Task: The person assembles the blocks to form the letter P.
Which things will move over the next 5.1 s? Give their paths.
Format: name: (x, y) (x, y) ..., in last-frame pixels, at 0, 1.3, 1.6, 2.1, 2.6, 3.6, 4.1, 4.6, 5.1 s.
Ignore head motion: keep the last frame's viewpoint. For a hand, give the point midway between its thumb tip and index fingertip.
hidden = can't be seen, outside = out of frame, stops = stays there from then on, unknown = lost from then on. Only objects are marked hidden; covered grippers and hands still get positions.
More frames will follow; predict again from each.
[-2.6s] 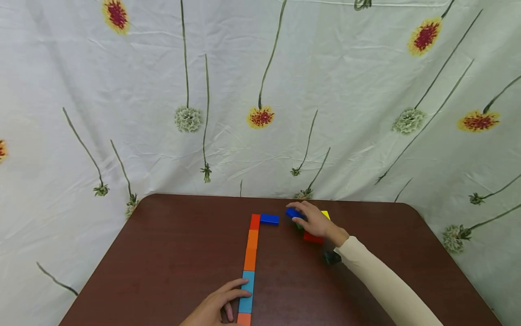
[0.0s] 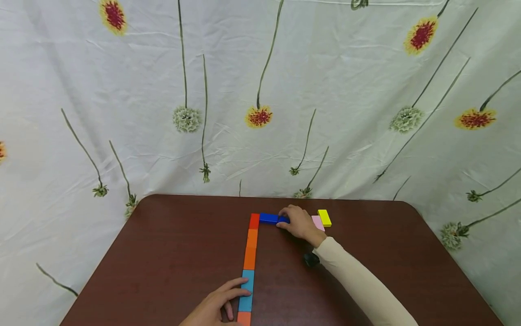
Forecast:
red rectangular block: (312, 235) (312, 235) (311, 235) (310, 236) (311, 237) (304, 241) stops
right hand: (267, 220) (292, 227) (297, 233) (295, 236) (295, 237) (288, 240) stops

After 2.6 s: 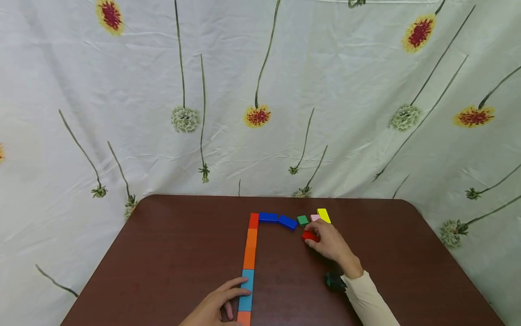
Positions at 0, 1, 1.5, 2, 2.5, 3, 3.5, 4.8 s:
red rectangular block: (310, 236) (303, 240) (301, 238) (301, 238) (301, 238) (300, 232) stops
right hand: (294, 236) (288, 240) (287, 239) (288, 240) (288, 239) (300, 226) (313, 215) (311, 213)

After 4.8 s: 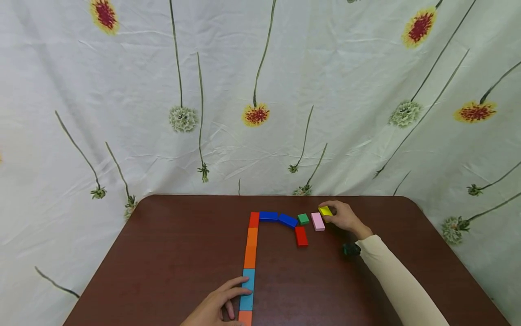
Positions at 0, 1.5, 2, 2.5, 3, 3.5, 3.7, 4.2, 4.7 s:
yellow rectangular block: (326, 212) (291, 249) (292, 252) (294, 252) stops
right hand: (311, 211) (276, 248) (276, 255) (279, 255) (276, 253) (278, 253) (279, 253) (280, 254) (283, 242)

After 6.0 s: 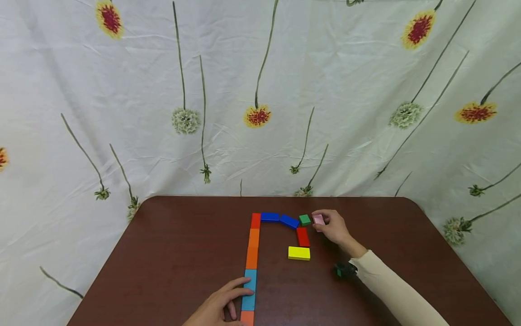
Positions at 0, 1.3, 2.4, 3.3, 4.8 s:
pink rectangular block: (319, 220) (312, 218) (277, 243) (277, 249) (278, 252)
right hand: (303, 219) (299, 219) (265, 244) (273, 250) (275, 255)

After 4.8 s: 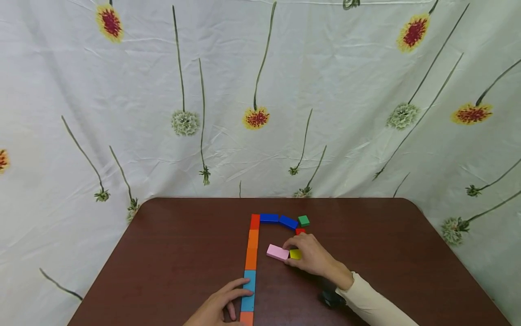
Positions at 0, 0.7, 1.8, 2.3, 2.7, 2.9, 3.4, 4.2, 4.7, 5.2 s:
small green square block: (304, 221) (304, 221) (304, 221) (304, 221) (303, 220) (303, 221) (306, 220) (298, 220) (276, 234) (264, 249)
right hand: (274, 256) (282, 258) (273, 257) (290, 223) (291, 221) (289, 222) (294, 220) (286, 220) (266, 235) (253, 248)

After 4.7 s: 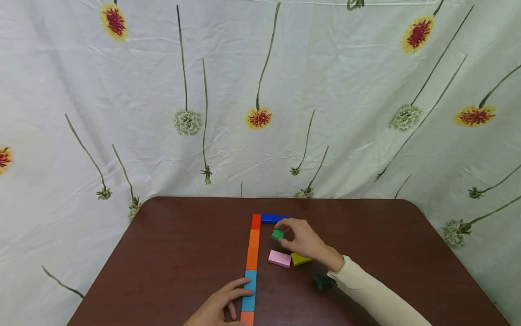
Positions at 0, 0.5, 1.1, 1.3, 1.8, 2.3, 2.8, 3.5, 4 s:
small green square block: (278, 235) (265, 249) (265, 252) stops
right hand: (267, 235) (255, 248) (254, 252) (254, 253) (257, 255) (260, 255) (260, 255) (264, 255) (282, 257)

